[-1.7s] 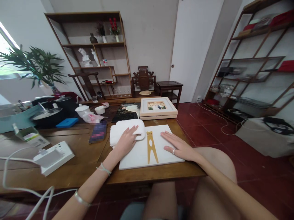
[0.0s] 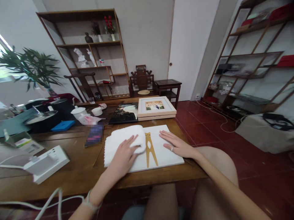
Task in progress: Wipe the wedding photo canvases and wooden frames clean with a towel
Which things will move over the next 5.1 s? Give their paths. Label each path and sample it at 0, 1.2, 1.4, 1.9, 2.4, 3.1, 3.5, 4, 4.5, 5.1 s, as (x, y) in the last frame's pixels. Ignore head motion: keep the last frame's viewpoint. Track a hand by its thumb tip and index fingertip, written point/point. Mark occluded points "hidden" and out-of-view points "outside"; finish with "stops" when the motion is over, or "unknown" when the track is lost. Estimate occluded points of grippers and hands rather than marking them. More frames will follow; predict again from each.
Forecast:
folded white towel: (125, 144) (129, 139) (135, 157) (134, 132) (139, 155) (140, 145) (140, 139) (144, 153) (128, 134) (125, 151)
left hand: (134, 152)/(140, 148) (136, 148)/(143, 147) (139, 169)/(145, 173) (146, 141)/(149, 138) (149, 166)/(156, 164) (150, 155)/(156, 152) (151, 148)/(157, 144) (158, 163)/(160, 163) (141, 142)/(144, 140) (133, 163)/(142, 161)

